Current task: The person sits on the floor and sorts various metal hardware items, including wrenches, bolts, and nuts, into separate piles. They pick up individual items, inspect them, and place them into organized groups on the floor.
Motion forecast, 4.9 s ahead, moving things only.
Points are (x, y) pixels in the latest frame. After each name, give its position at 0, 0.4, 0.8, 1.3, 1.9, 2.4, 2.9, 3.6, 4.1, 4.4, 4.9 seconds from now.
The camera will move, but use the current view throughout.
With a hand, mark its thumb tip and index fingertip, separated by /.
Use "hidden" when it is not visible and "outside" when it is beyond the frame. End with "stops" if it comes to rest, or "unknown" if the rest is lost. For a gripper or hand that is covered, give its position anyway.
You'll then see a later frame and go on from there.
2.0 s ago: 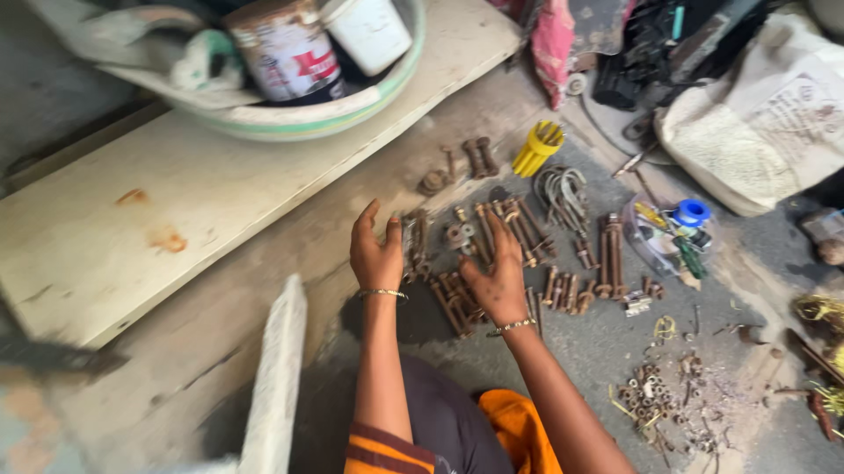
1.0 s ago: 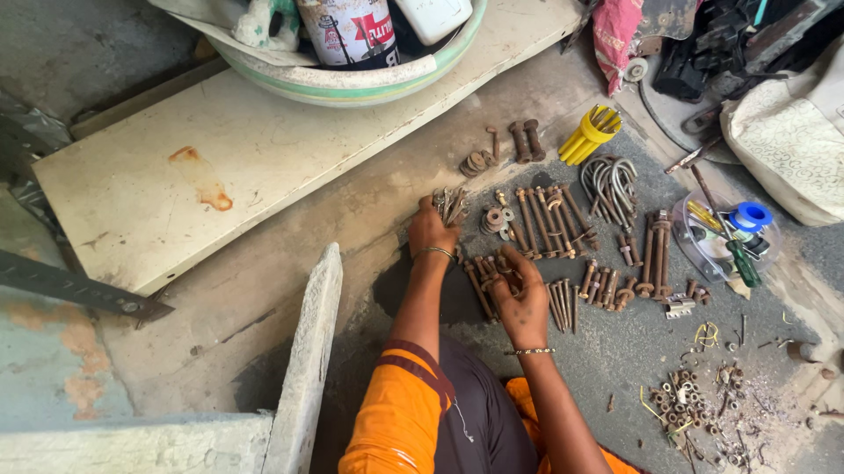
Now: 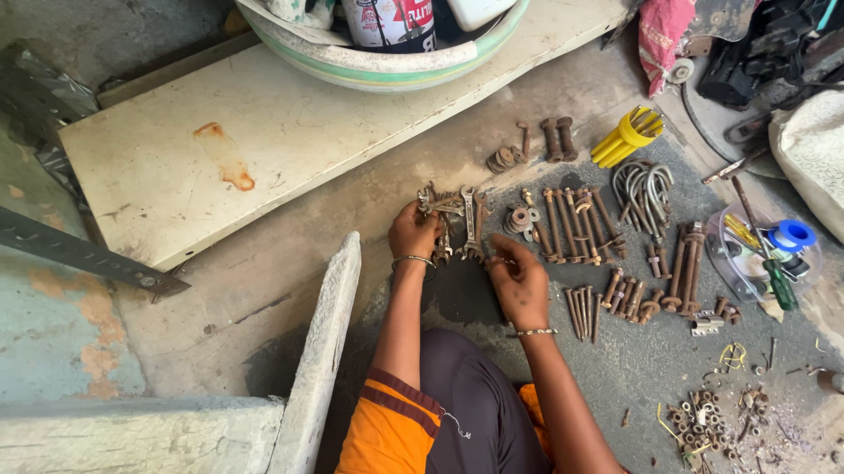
bright chrome wrench: (442, 207) (443, 210) (430, 213) (419, 224) (419, 224) (419, 224) (420, 227) (427, 231) (427, 222) stops
left hand: (434, 211)/(428, 201) (424, 220)/(416, 195) (431, 206)/(425, 195) (392, 185)/(391, 181) (401, 210)/(399, 183) (396, 204)/(394, 193) (415, 229)/(406, 208) (402, 226)/(398, 210) (427, 229)/(416, 210) (428, 228)/(420, 206) (426, 230)/(419, 220)
right hand: (495, 263)/(496, 238) (471, 243)/(466, 226) (455, 224)/(460, 216) (448, 255)/(454, 253) (453, 225)/(453, 214) (434, 229)/(435, 233) (429, 243)/(447, 240) (452, 243)/(454, 253) stops

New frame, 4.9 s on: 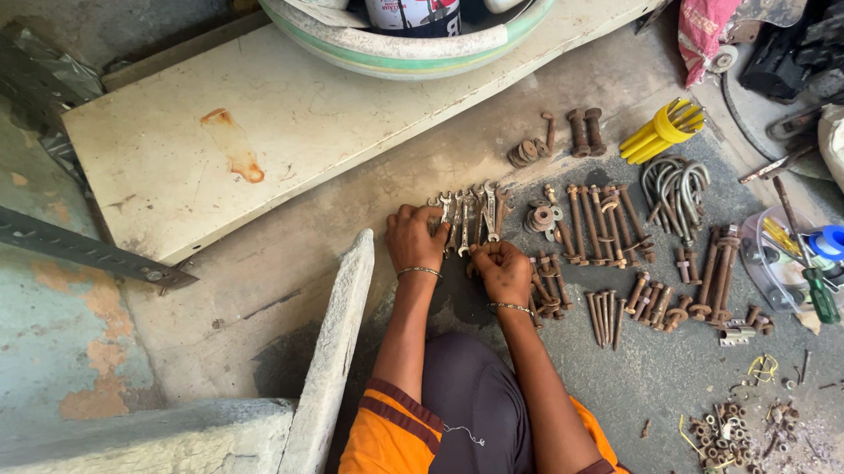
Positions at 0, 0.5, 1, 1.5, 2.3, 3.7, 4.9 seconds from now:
small dull steel wrench: hidden hidden (432, 209) (423, 208) (412, 207) (423, 218) (423, 223)
left hand: (446, 225)/(440, 215) (462, 221)/(449, 227) (443, 220)/(430, 227) (427, 217)/(416, 213) (439, 224)/(432, 217) (428, 225)/(413, 215) (414, 222)/(404, 190)

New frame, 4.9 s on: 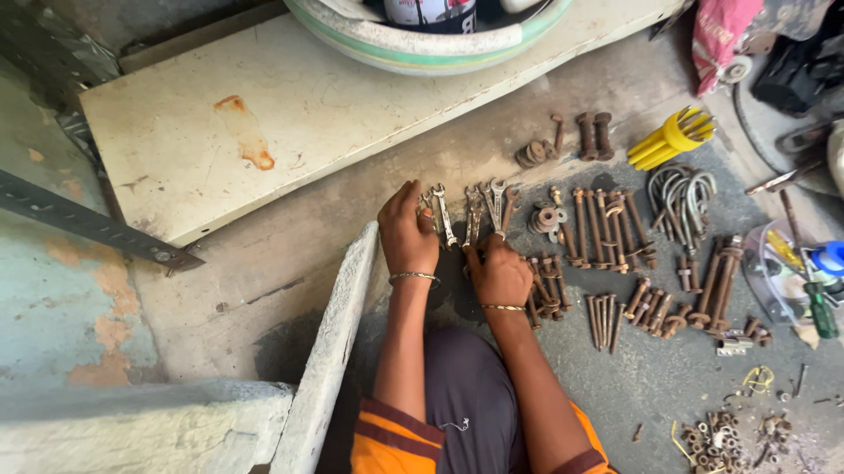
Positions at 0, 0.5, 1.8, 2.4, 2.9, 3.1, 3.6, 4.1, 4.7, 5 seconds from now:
large silver wrench: (497, 208) (497, 208) (497, 208) (512, 200) (510, 223) (510, 223) (511, 214) stops
left hand: (424, 213)/(416, 181) (420, 210)/(414, 190) (421, 204)/(416, 188) (433, 208)/(427, 190) (438, 209)/(434, 192) (439, 208)/(435, 190) (417, 209)/(412, 189) (408, 203)/(409, 189) stops
right hand: (467, 247)/(488, 253) (474, 246)/(492, 247) (463, 221)/(473, 224) (503, 230)/(529, 229) (523, 237)/(530, 240) (541, 246)/(548, 247) (504, 241)/(502, 236) (469, 232)/(471, 238) (476, 233)/(487, 238) (464, 229)/(469, 229)

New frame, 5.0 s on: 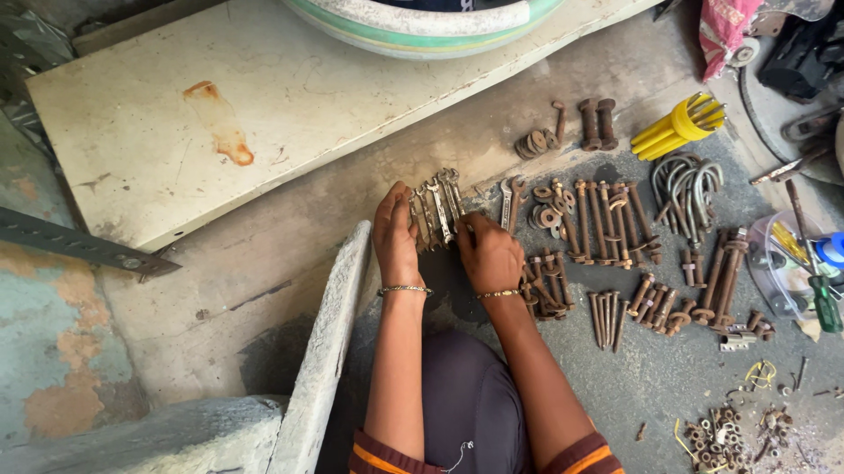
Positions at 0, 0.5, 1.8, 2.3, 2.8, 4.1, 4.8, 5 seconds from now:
dark tarnished wrench: hidden hidden hidden hidden hidden hidden (501, 251) (499, 232)
slim gray steel wrench: (451, 204) (451, 204) (460, 192) (461, 189) (460, 188) (466, 197) (470, 212) (470, 212)
left hand: (402, 196)/(401, 182) (397, 197)/(396, 182) (404, 199)/(404, 192) (389, 198)/(388, 195) (391, 196)/(395, 191) stops
right hand: (461, 225)/(465, 225) (454, 209)/(464, 213) (449, 223)/(458, 227) (447, 214)/(454, 219) (436, 226)/(450, 224) (468, 216)/(480, 217) (531, 230)/(536, 227) (493, 251)/(513, 255)

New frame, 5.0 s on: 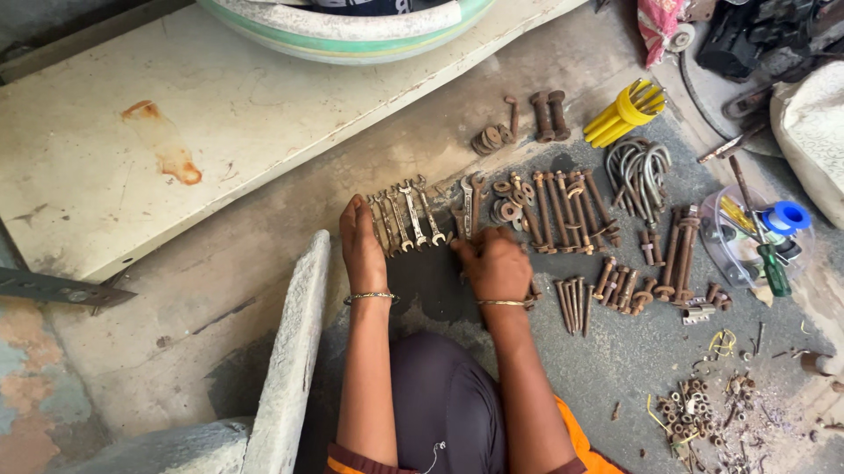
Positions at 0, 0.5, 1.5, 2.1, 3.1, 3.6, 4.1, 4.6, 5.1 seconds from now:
large silver wrench: (467, 208) (467, 208) (467, 208) (471, 204) (561, 201) (557, 228) stops
dark tarnished wrench: (460, 225) (458, 234) (442, 200) stops
short brownish wrench: hidden hidden hidden hidden hidden (466, 203) (437, 210) (424, 203) (422, 203)
left hand: (359, 202)/(358, 195) (413, 206)/(369, 177) (421, 215)/(383, 173) (421, 218)/(390, 177) (396, 219)/(377, 185) (368, 222)/(361, 185) (372, 221)/(362, 189) (364, 207)/(355, 187) (362, 206)/(354, 186)
right hand: (457, 245)/(477, 247) (468, 245)/(482, 242) (470, 236)/(465, 220) (467, 231)/(486, 219) (531, 224)/(541, 220) (473, 216)/(487, 216) (443, 211)/(445, 211) (429, 210)/(434, 207) (424, 212)/(428, 209)

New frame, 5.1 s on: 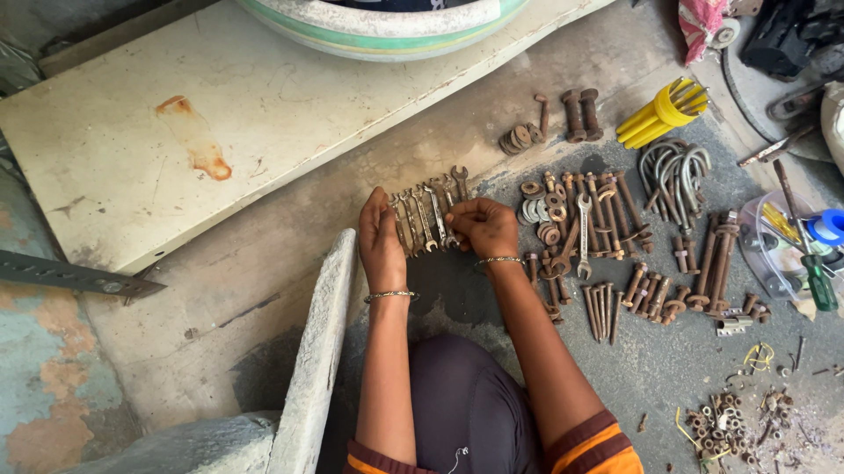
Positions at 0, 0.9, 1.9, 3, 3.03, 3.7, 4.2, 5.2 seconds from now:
bright chrome wrench: (438, 215) (435, 200) (444, 194) (447, 203) stops
short brownish wrench: (446, 207) hidden hidden (428, 203) (428, 203) (432, 209) (431, 213) (438, 218)
right hand: (447, 216)/(451, 212) (440, 217)/(434, 206) (413, 225)/(436, 226) (432, 219)/(443, 222) (436, 217)/(445, 219) (439, 248)/(437, 230) (440, 251)/(439, 241) (482, 238)/(494, 219)

